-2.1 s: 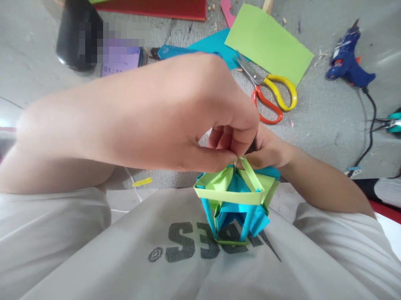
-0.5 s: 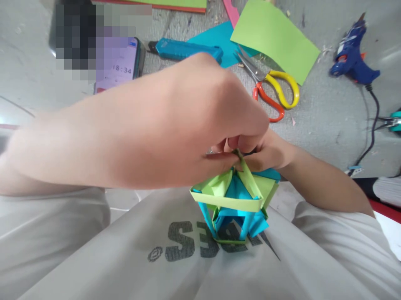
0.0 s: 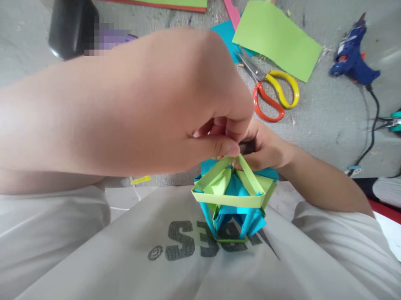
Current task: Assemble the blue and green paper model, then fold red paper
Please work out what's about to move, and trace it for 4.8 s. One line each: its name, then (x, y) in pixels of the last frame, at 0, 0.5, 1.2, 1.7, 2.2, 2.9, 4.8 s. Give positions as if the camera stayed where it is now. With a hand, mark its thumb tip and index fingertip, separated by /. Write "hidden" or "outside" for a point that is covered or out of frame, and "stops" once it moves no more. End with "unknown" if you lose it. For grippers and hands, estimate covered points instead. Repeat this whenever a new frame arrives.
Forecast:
right hand: (230, 170)/(226, 165) (230, 177)/(232, 166) (228, 175)/(230, 167) (229, 170)/(235, 170) (227, 176)/(233, 169) (228, 169)/(229, 164) (225, 170)/(224, 166)

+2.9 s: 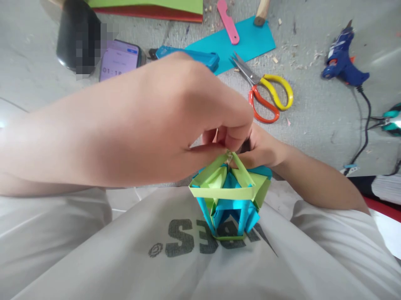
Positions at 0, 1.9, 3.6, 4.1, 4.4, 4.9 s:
blue and green paper model: (230, 196) (227, 196) (227, 194) (230, 194) (233, 187) (238, 179)
right hand: (224, 169)/(226, 164) (221, 169)/(221, 166) (220, 172)/(222, 167) (223, 170)/(226, 164) (225, 171)/(226, 158) (230, 151)/(227, 149)

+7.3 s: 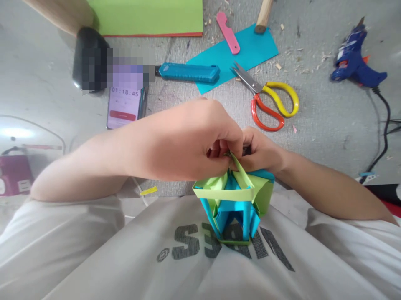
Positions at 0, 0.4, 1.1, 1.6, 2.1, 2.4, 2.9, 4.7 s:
blue and green paper model: (234, 198) (235, 197) (253, 192) (249, 206) (245, 205) (244, 204) (240, 205) (249, 71)
left hand: (218, 152)/(232, 169) (230, 156)/(239, 167) (247, 139)/(255, 140) (244, 160)/(251, 170) (244, 160)/(240, 173) (244, 164)/(243, 170) (253, 175)/(236, 179) unknown
right hand: (228, 175)/(237, 170) (229, 173)/(232, 170) (244, 160)/(235, 156) (242, 186)/(227, 168) (239, 180)/(237, 171) (241, 186)/(241, 172) (234, 179)/(240, 169) (304, 75)/(275, 95)

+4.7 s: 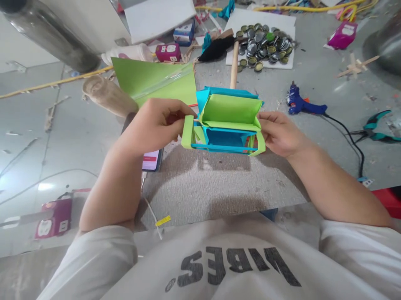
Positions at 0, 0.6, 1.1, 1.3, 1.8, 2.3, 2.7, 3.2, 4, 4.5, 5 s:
blue and green paper model: (226, 122) (211, 138) (208, 148) (207, 148) (206, 150) (208, 149) (207, 150) (208, 149) (206, 149) (206, 147) (206, 151)
right hand: (252, 122)/(248, 130) (233, 144)/(233, 143) (229, 150)/(234, 149) (228, 146)/(230, 148) (222, 148)/(228, 146) (223, 146)/(229, 144) (223, 147)/(228, 146) (225, 142)/(228, 141) (227, 146)/(229, 148) (224, 146)/(226, 143) (222, 153)/(227, 149)

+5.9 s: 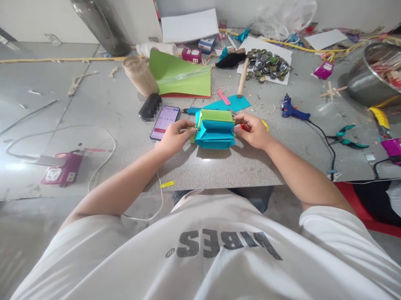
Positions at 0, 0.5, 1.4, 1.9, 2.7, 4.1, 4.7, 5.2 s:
left hand: (195, 130)/(196, 130) (197, 133)/(198, 133) (197, 136)/(195, 134) (198, 137)/(196, 136) (204, 140)/(200, 132) (202, 138)/(195, 126) unknown
right hand: (228, 132)/(230, 126) (232, 138)/(231, 121) (233, 141)/(229, 121) (232, 139)/(230, 122) (237, 133)/(234, 112) (245, 114)/(240, 110) (238, 122)/(238, 117) (227, 146)/(233, 114)

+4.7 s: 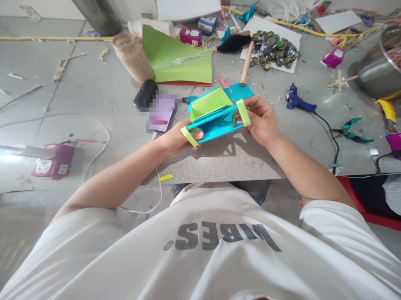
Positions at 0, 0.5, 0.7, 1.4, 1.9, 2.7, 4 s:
blue and green paper model: (214, 115) (216, 117) (216, 116) (220, 110) (219, 110) (226, 113) (217, 108)
right hand: (241, 112)/(241, 107) (228, 138)/(235, 104) (224, 140)/(235, 101) (230, 134)/(244, 100) (225, 144)/(244, 106) (227, 135)/(237, 111) (224, 133)/(230, 108)

